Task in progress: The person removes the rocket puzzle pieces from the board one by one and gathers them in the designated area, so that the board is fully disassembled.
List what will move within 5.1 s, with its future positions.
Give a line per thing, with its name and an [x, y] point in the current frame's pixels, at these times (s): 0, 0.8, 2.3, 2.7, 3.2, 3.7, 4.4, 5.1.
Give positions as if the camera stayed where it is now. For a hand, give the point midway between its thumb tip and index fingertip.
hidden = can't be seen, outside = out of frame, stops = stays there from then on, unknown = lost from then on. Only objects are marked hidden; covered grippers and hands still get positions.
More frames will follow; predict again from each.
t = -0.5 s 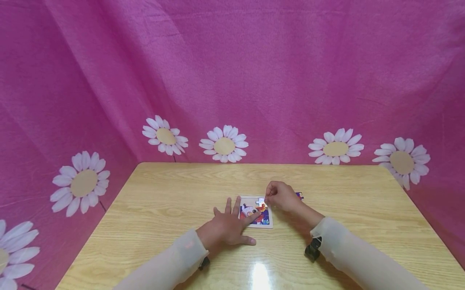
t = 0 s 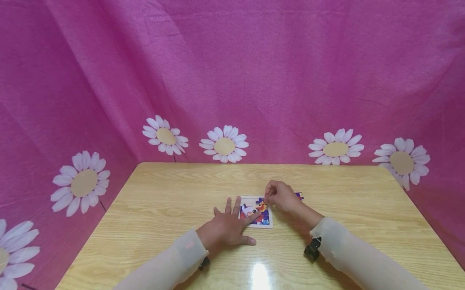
purple and orange puzzle piece: [261, 201] [261, 202] [262, 201] [265, 201] [272, 199] [278, 198] [290, 196] [301, 195]
right hand: [267, 196] [265, 196] [265, 195] [268, 195] [274, 193] [280, 192] [289, 189] [301, 187]

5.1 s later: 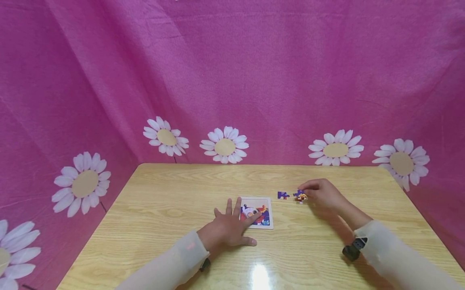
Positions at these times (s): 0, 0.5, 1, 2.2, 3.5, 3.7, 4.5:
purple and orange puzzle piece: [301, 196] [309, 196] [314, 198] [313, 197] hidden hidden hidden
right hand: [301, 188] [309, 189] [314, 191] [315, 191] [304, 191] [300, 191] [281, 194]

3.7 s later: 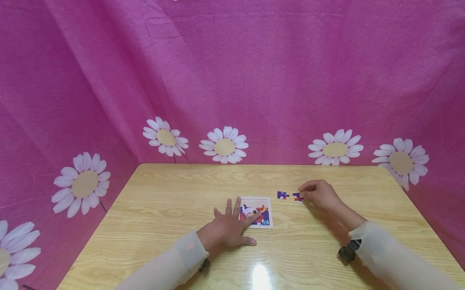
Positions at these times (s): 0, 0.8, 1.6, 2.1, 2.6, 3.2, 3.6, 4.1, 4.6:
right hand: [300, 191] [280, 194] [268, 196] [264, 195] [257, 196] [257, 197] [257, 198] [255, 197] [249, 198]

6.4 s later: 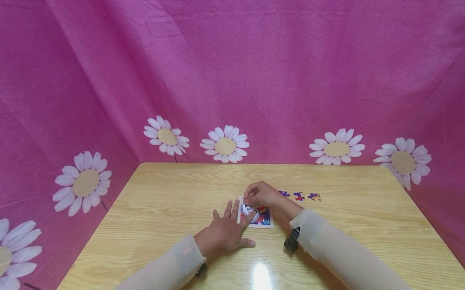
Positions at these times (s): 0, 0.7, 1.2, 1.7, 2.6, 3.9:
white and purple puzzle piece: [247, 209] [247, 208] [248, 207] [253, 203] [264, 203] [280, 209]
right hand: [247, 198] [247, 198] [249, 195] [253, 193] [264, 192] [279, 198]

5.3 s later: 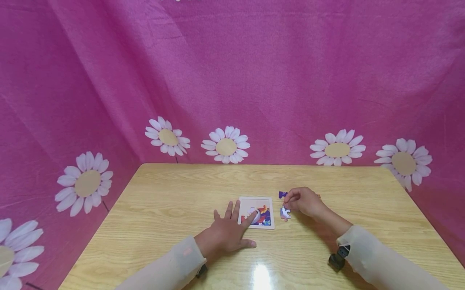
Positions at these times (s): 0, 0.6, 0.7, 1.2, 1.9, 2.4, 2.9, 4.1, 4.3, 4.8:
right hand: [285, 203] [285, 203] [285, 203] [285, 203] [280, 201] [277, 200] [272, 200] [262, 199] stops

